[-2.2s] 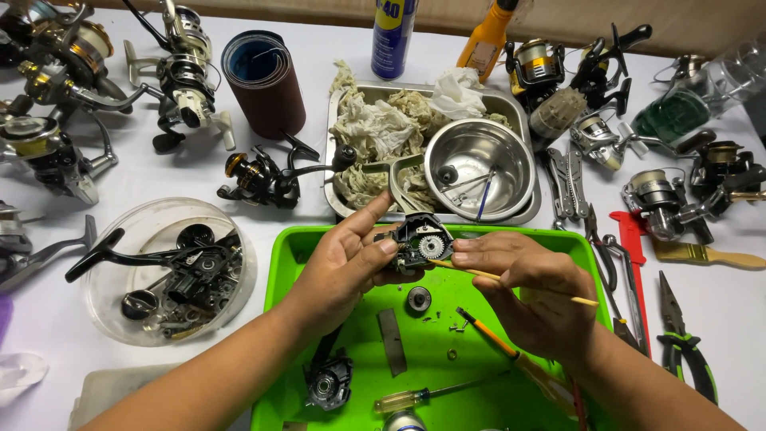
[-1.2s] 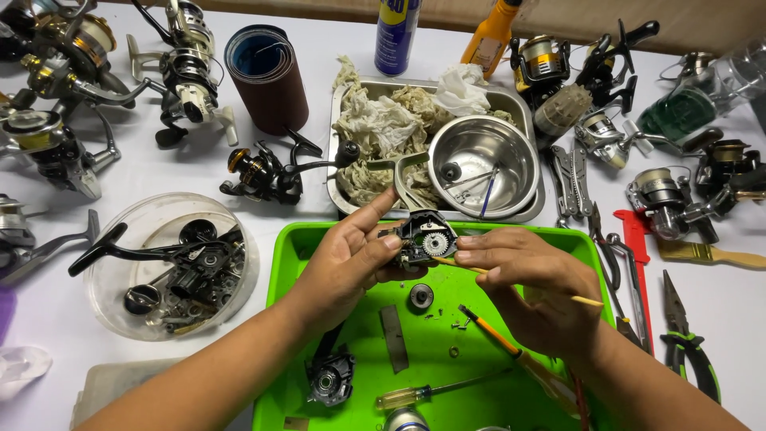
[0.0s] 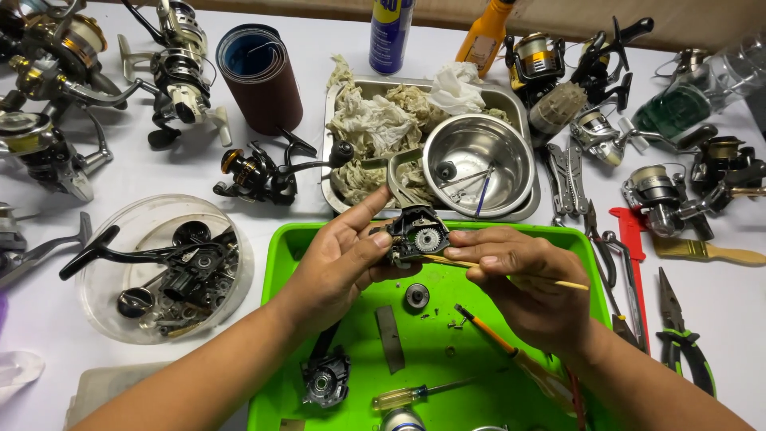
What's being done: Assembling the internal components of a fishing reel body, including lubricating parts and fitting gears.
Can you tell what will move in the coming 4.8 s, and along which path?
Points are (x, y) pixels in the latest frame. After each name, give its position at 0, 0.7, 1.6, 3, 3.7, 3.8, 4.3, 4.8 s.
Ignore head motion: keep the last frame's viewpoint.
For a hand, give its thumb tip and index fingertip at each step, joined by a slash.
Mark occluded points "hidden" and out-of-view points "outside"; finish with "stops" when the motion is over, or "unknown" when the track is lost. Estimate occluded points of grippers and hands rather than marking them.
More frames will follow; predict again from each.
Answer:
open fishing reel body with silver foot: (419, 235) (421, 237) (419, 234) (405, 221) (365, 216) stops
thin wooden stick: (507, 272) (520, 259) (513, 270) (530, 227) (420, 136) (413, 142) (414, 131) (431, 116)
left hand: (388, 239)/(391, 188) (395, 247)/(388, 188) (390, 239)/(387, 189) (374, 229)/(368, 178) (338, 235)/(329, 167) (337, 233)/(330, 165) stops
right hand: (471, 275)/(485, 269) (489, 266)/(501, 257) (478, 271)/(491, 265) (499, 238)/(514, 228) (410, 153)/(410, 157) (407, 156)/(406, 156) (405, 141)/(409, 147) (417, 132)/(416, 134)

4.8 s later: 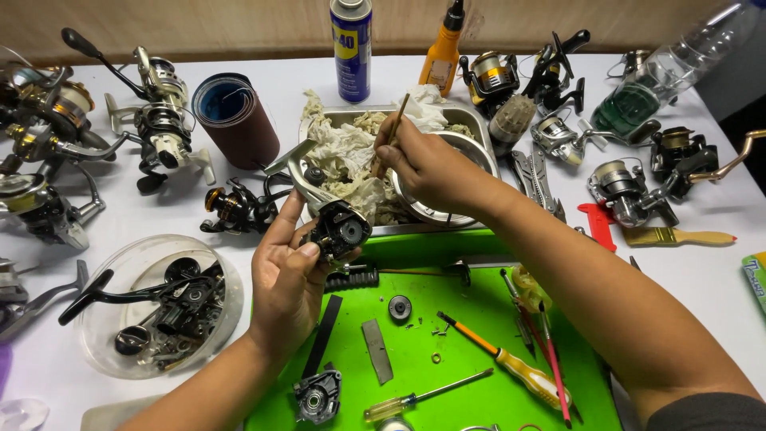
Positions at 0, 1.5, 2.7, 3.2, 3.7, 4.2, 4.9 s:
open fishing reel body with silver foot: (340, 231) (385, 243) (387, 248) (391, 249) (392, 251) (394, 258) (394, 258)
thin wooden stick: (390, 136) (464, 250) (465, 259) (472, 256) (470, 261) (472, 258) (473, 272)
left hand: (313, 248)/(305, 188) (349, 243)/(360, 202) (354, 250)/(366, 203) (356, 252)/(365, 204) (356, 253)/(368, 207) (366, 262)/(375, 208) (364, 258)/(373, 206)
right hand: (379, 152)/(379, 154) (428, 263)/(437, 256) (429, 270)/(431, 270) (434, 271)/(443, 265) (429, 274)/(434, 272) (433, 275)/(440, 268) (434, 280)/(441, 281)

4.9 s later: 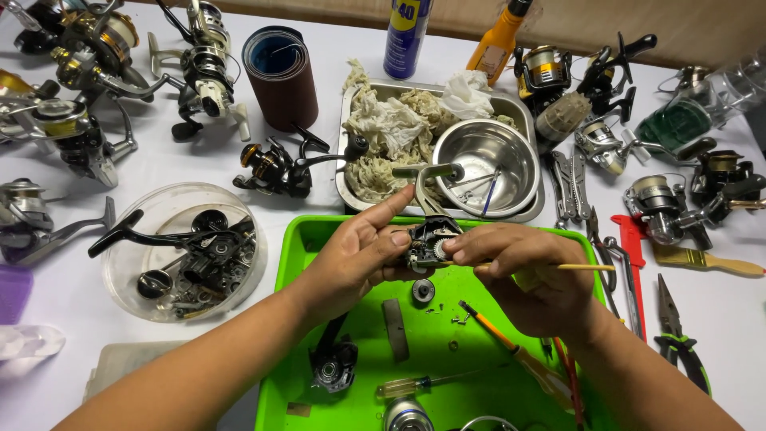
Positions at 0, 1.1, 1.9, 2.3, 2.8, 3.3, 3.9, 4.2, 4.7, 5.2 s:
open fishing reel body with silver foot: (432, 243) (431, 244) (383, 191) (384, 192) (405, 203) (405, 202) (402, 197) stops
thin wooden stick: (529, 266) (526, 266) (426, 138) (434, 123) (455, 124) (550, 184) (463, 268) (485, 253) (521, 228) (512, 210)
left hand: (406, 238)/(415, 187) (407, 244)/(413, 188) (352, 203)/(330, 147) (352, 205)/(331, 149) (380, 226)/(339, 147) (388, 226)/(350, 154) (384, 219)/(347, 151) (380, 220)/(344, 155) (371, 219)/(335, 157) (377, 220)/(343, 158)
right hand: (483, 269)/(493, 270) (485, 269)/(490, 266) (426, 159)/(417, 148) (435, 144)/(425, 138) (444, 147)/(438, 136) (496, 204)/(508, 191) (434, 246)/(403, 228) (449, 230)/(431, 207) (472, 201)/(469, 204) (470, 220)/(478, 219)

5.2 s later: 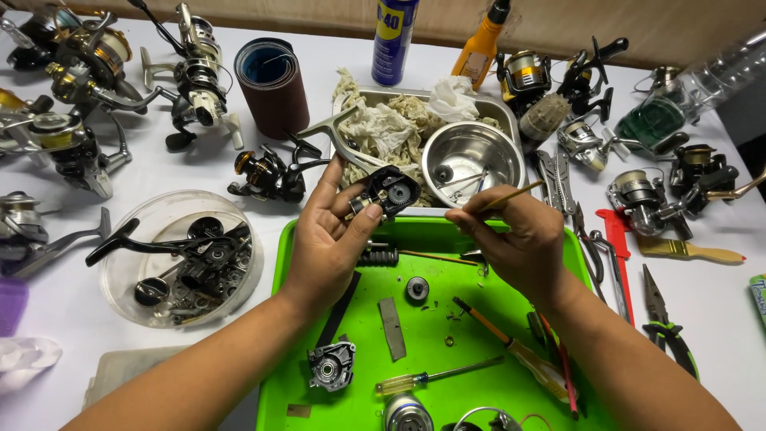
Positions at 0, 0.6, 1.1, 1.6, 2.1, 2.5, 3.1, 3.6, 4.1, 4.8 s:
open fishing reel body with silver foot: (390, 192) (394, 194) (395, 203) (400, 205) (400, 206) (398, 204) (409, 186) (411, 210) (400, 243) (391, 230)
thin wooden stick: (497, 201) (487, 208) (492, 232) (496, 241) (499, 225) (507, 235) (571, 199) (718, 174) (502, 267) (476, 290)
left hand: (369, 216)/(335, 159) (374, 216)/(342, 151) (381, 220)/(357, 156) (382, 223)/(362, 159) (382, 225)/(360, 163) (380, 221)/(368, 166) (382, 209)/(373, 139) (380, 229)/(378, 156) (374, 257)/(367, 199) (369, 243)/(361, 193)
right hand: (458, 213)/(466, 211) (449, 213)/(455, 211) (455, 205)/(442, 206) (461, 204)/(443, 204) (467, 202)/(449, 191) (469, 207)/(451, 196) (518, 192)/(514, 179) (619, 183)/(619, 166) (506, 295)/(487, 249) (526, 270)/(517, 240)

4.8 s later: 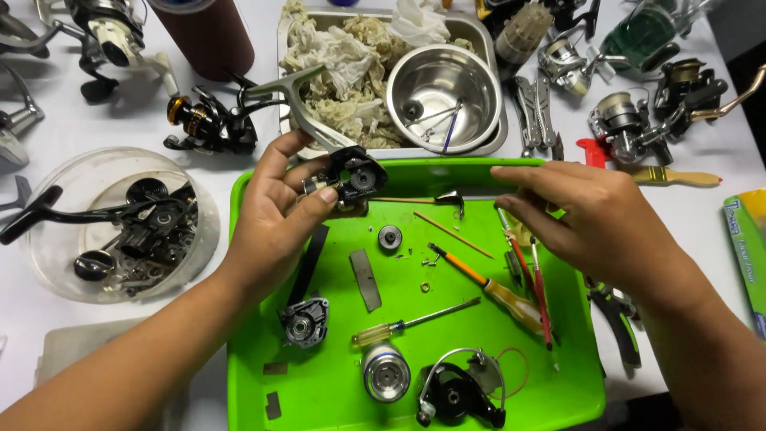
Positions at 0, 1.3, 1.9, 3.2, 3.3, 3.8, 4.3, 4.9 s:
open fishing reel body with silver foot: (354, 176) (343, 165) (359, 179) (359, 185) (359, 185) (361, 186) (364, 189) (383, 221)
round metal drive gear: (412, 109) (412, 109) (412, 109) hidden hidden hidden (432, 74) (370, 191)
left hand: (330, 192)/(317, 136) (322, 185)/(314, 129) (336, 197)/(325, 140) (336, 200)/(328, 153) (337, 199)/(330, 152) (339, 200)/(332, 151) (338, 198)/(321, 146) (359, 216)/(351, 148)
right hand: (504, 209)/(494, 176) (438, 196)/(401, 183) (580, 98)/(573, 95) (425, 101)/(427, 109) (427, 100)/(429, 110) (412, 97)/(431, 101) (435, 75)/(435, 69) (376, 190)/(372, 184)

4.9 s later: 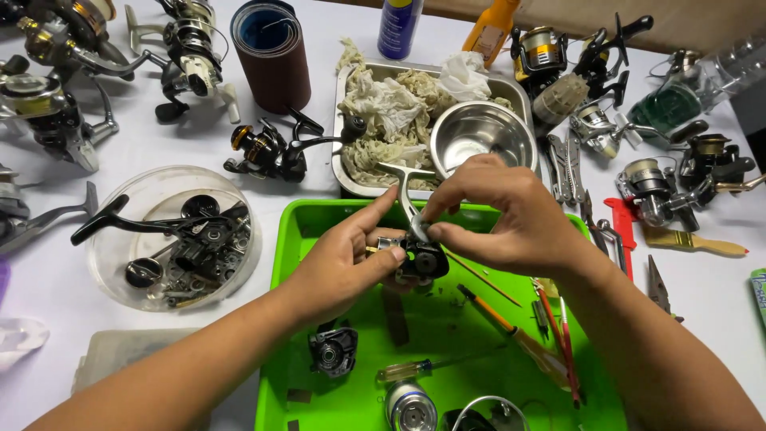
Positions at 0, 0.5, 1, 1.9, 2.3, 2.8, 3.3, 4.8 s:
round metal drive gear: (420, 230) (422, 245) (419, 248) (411, 248) stops
left hand: (403, 251)/(397, 186) (402, 249)/(398, 187) (402, 249)/(397, 188) (400, 245)/(390, 182) (398, 240)/(386, 178) (399, 241)/(387, 179) (398, 242)/(389, 174) (400, 246)/(387, 169)
right hand: (427, 229)/(424, 223) (428, 249)/(427, 242) (424, 257)/(421, 249) (412, 256)/(410, 246) (408, 252)/(419, 242) (409, 252)/(414, 243) (409, 248)/(404, 241) (417, 254)/(410, 241)

